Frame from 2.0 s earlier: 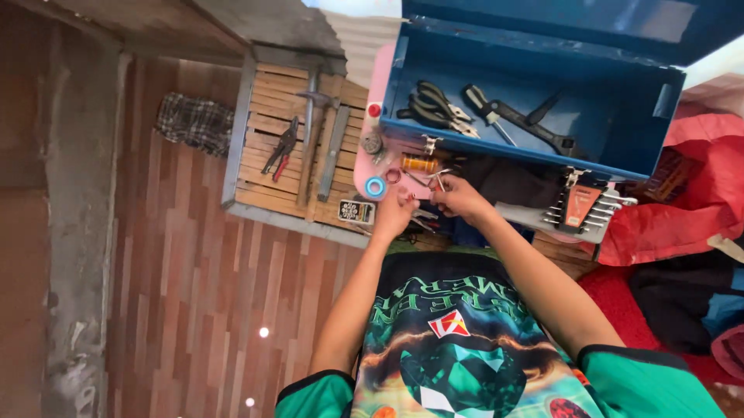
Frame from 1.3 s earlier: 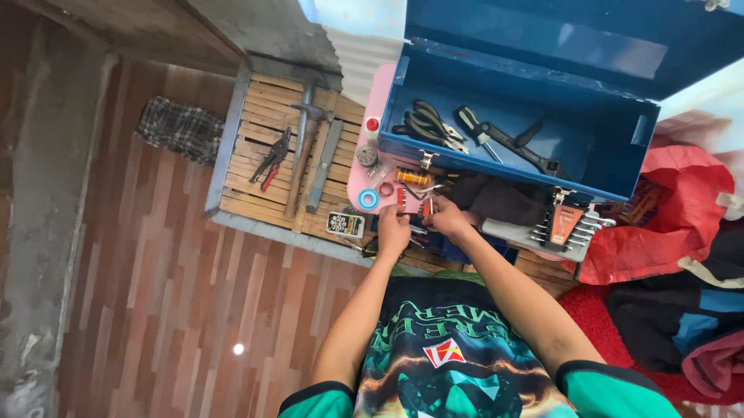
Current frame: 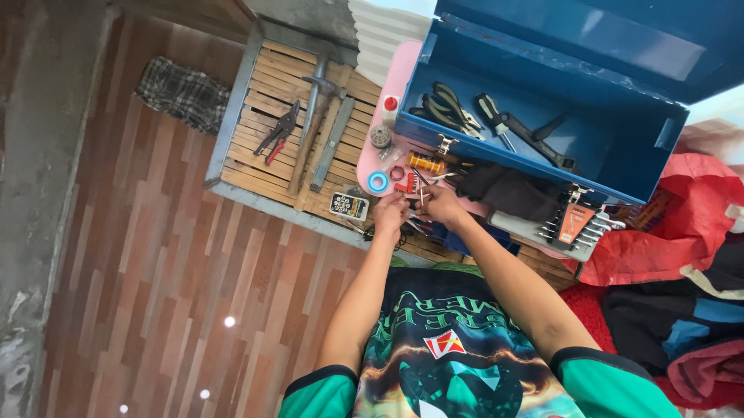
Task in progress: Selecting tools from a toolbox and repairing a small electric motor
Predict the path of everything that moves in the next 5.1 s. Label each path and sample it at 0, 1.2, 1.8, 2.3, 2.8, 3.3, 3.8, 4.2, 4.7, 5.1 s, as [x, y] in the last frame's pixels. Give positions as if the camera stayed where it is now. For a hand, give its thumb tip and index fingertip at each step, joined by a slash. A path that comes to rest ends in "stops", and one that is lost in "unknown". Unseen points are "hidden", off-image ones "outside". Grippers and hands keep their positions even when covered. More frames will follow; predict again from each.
small black-handled screwdriver: [549, 128] [549, 128] [549, 128] [549, 128] [524, 120] [492, 109] [426, 164] [443, 162] [447, 168] [450, 172]
black cloth: [509, 192] [509, 192] [509, 192] [509, 192] [509, 192] [509, 192] [509, 192] [502, 175] [503, 173] [525, 177]
left hand: [401, 199]/[400, 192] [415, 212]/[413, 201] [522, 164]/[519, 165] [561, 98]/[561, 94] [562, 81]/[562, 74] [553, 98]/[553, 80] [450, 177]/[451, 176] [467, 183]/[466, 181] [527, 199]/[532, 190] [486, 194]/[487, 194]
right hand: [419, 204]/[415, 192] [409, 177]/[408, 165] [527, 157]/[525, 148] [585, 95]/[578, 85] [579, 87]/[573, 90] [577, 70]/[589, 69] [479, 185]/[475, 179] [520, 199]/[526, 169] [554, 199]/[554, 179] [578, 199]/[580, 179]

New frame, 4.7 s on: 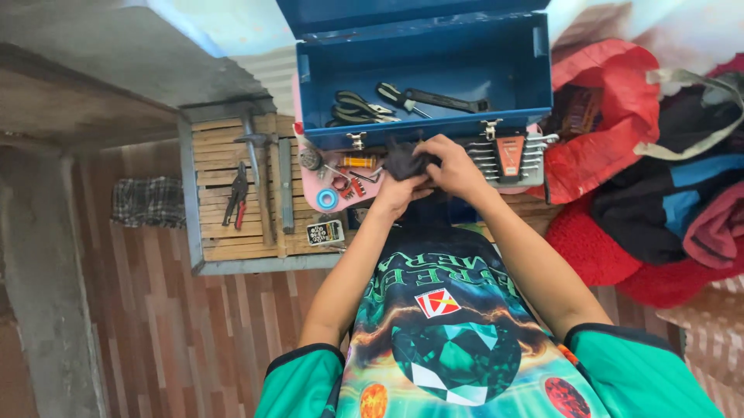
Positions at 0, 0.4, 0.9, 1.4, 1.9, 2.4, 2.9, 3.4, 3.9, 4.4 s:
small black-handled screwdriver: [385, 176] [390, 178] [366, 161] hidden hidden hidden hidden hidden hidden hidden
black cloth: [407, 161] [422, 156] [409, 155] [393, 139] stops
small green-and-black pliers: [364, 103] [364, 103] [364, 103] [364, 103] [364, 103] [364, 103] [364, 103] [364, 103] [365, 69] [378, 50]
green-handled long-nose pliers: [362, 115] [362, 115] [362, 115] [362, 115] [362, 115] [362, 115] [362, 115] [362, 115] [371, 58] [412, 43]
left hand: [424, 174]/[426, 165] [402, 185]/[405, 184] [354, 165]/[354, 159] [405, 153]/[406, 148] [389, 80]/[390, 73] [343, 75]/[347, 65] [341, 51]/[342, 47] [339, 58]/[341, 54] [330, 43]/[333, 36] [397, 81]/[400, 79]
right hand: [429, 166]/[419, 150] [445, 157]/[436, 142] [382, 172]/[368, 151] [386, 123]/[381, 116] [406, 78]/[403, 72] [360, 107]/[363, 104] [361, 112]/[363, 106] [360, 119]/[359, 112] [375, 78]/[380, 64] [412, 75]/[418, 56]

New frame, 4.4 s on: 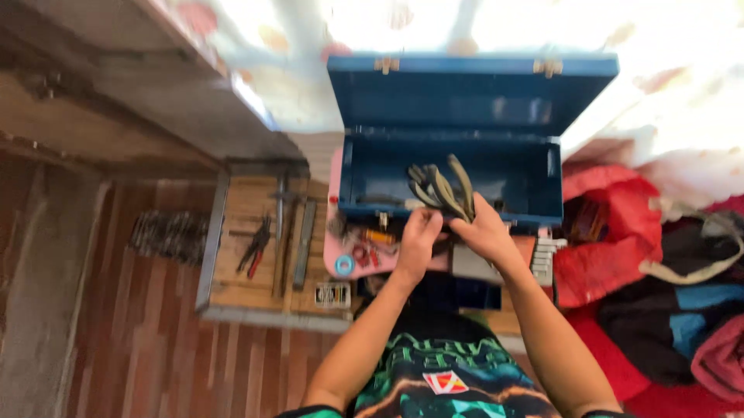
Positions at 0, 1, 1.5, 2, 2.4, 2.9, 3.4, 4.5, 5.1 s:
small green-and-black pliers: [425, 189] [346, 305] [390, 310] [397, 314] [397, 314] hidden hidden hidden hidden
green-handled long-nose pliers: [456, 192] [405, 275] [424, 312] [429, 321] [421, 307] stops
black adjustable wrench: [471, 214] [471, 214] [471, 214] [471, 214] [471, 214] [471, 214] [471, 214] [454, 203] [403, 142]
left hand: [438, 219]/[441, 215] [347, 311]/[347, 309] [402, 317]/[399, 316] [415, 335]/[418, 335] [429, 332]/[428, 332] [444, 287]/[443, 280] [436, 211]/[435, 196] [453, 182]/[453, 168] [419, 179]/[414, 157]
right hand: [453, 219]/[460, 202] [408, 298]/[418, 290] [433, 324]/[437, 314] [438, 327]/[439, 313] [432, 324]/[434, 315] [448, 284]/[448, 278] [453, 194]/[454, 185] [441, 199]/[442, 198] [412, 154]/[412, 146]

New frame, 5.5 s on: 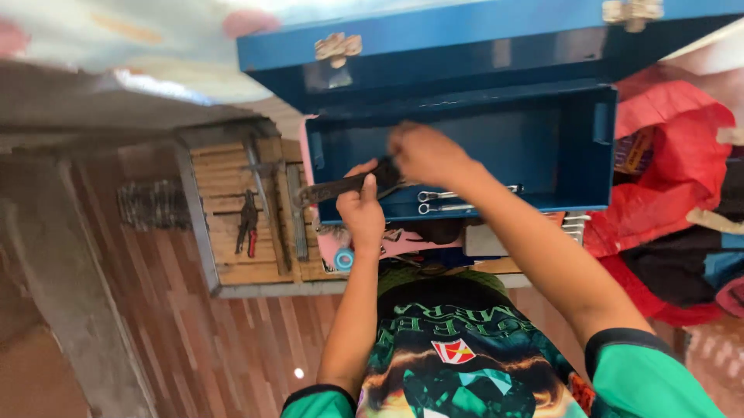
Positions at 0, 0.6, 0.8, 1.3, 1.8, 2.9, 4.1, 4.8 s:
gray-green-handled cutting pliers: [390, 199] [390, 199] [396, 195] [473, 166] [475, 247] [442, 283] [423, 279] [419, 259]
black adjustable wrench: [351, 185] [349, 204] [347, 210] [336, 247] [384, 302] [398, 269] [385, 273] [385, 273]
left hand: [373, 176]/[374, 165] [366, 187]/[364, 177] [365, 190]/[360, 179] [362, 230]/[352, 216] [418, 296]/[411, 287] [409, 268]/[413, 265] [413, 290]/[407, 285] [420, 270]/[414, 264]
right hand: [400, 156]/[398, 151] [403, 204]/[393, 186] [407, 202]/[391, 183] [476, 202]/[503, 178] [477, 293]/[491, 255] [445, 309]/[452, 296] [424, 312]/[421, 295] [435, 294]/[433, 278]

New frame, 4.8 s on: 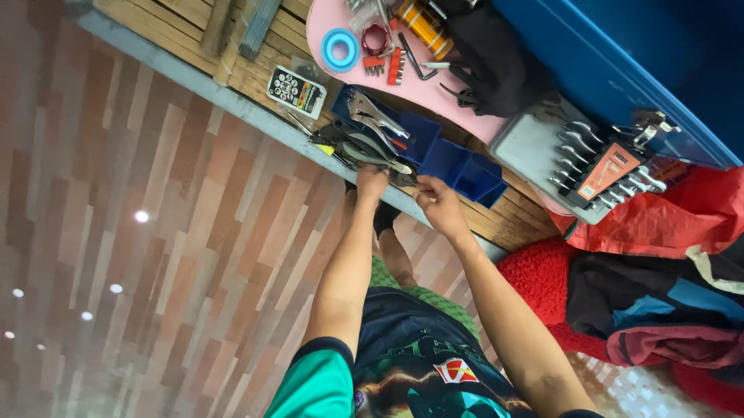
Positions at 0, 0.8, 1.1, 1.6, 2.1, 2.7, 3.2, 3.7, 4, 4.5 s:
black-and-white flathead screwdriver: [540, 31] [540, 31] [540, 31] [555, 21] [524, 51] [602, 30] [615, 62] [605, 7] [518, 33] [361, 127]
small black hex key: hidden hidden hidden hidden [742, 48] hidden hidden [713, 25] [680, 71] [449, 124]
left hand: [388, 167]/[383, 159] [530, 177]/[534, 164] [637, 122]/[643, 112] [587, 46]/[589, 42] [551, 46]/[541, 46] [663, 21]/[683, 17] [727, 68]/outside [728, 22]/outside [625, 52]/[626, 4] [388, 135]/[379, 119]
right hand: [415, 194]/[418, 176] [535, 174]/[535, 162] [644, 157]/[649, 139] outside outside [641, 82]/[631, 68] [576, 86]/[568, 90] [701, 62]/[703, 55] [690, 102]/[691, 80] [461, 144]/[455, 134]

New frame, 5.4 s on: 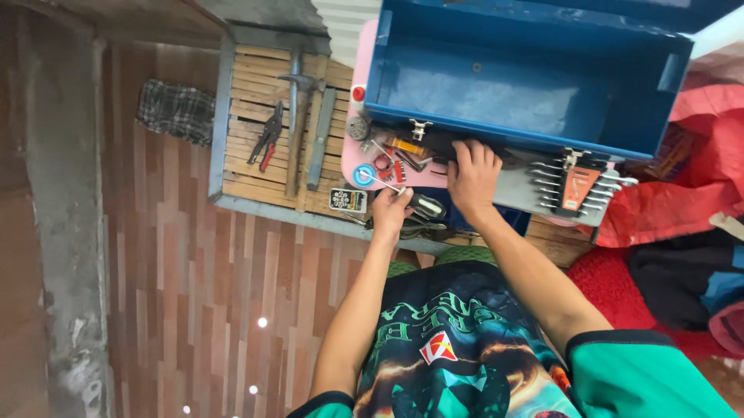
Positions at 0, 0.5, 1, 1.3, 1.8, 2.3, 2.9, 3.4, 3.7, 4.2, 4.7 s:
black cloth: [456, 146] [531, 145] [558, 159] [508, 151] [472, 74] [425, 53] [422, 51] [488, 43] [493, 34] [477, 29] [388, 201]
black-and-white flathead screwdriver: [405, 195] [454, 161] [470, 137] hidden hidden hidden hidden hidden hidden [507, 139] [507, 139]
silver double-ended ring wrench: [504, 123] [504, 123] [504, 123] [504, 123] [504, 123] [504, 123] [504, 123] [504, 123] [496, 125] [575, 61] [450, 168]
left hand: [410, 192]/[406, 188] [460, 156]/[458, 158] [469, 146]/[476, 143] [517, 178]/[526, 169] [479, 95]/[480, 85] [456, 51]/[449, 37] [444, 43]/[445, 23] [469, 65]/[475, 54] [477, 61]/[478, 50] [474, 61]/[480, 35] [373, 196]/[369, 163]
right hand: [452, 163]/[454, 144] [566, 162]/[577, 145] [610, 189]/[623, 175] [568, 171]/[576, 156] [544, 91]/[547, 78] [473, 66]/[471, 56] [469, 69]/[470, 68] [494, 129]/[491, 127] [498, 136]/[494, 131] [558, 69]/[564, 63] [436, 172]/[438, 163]

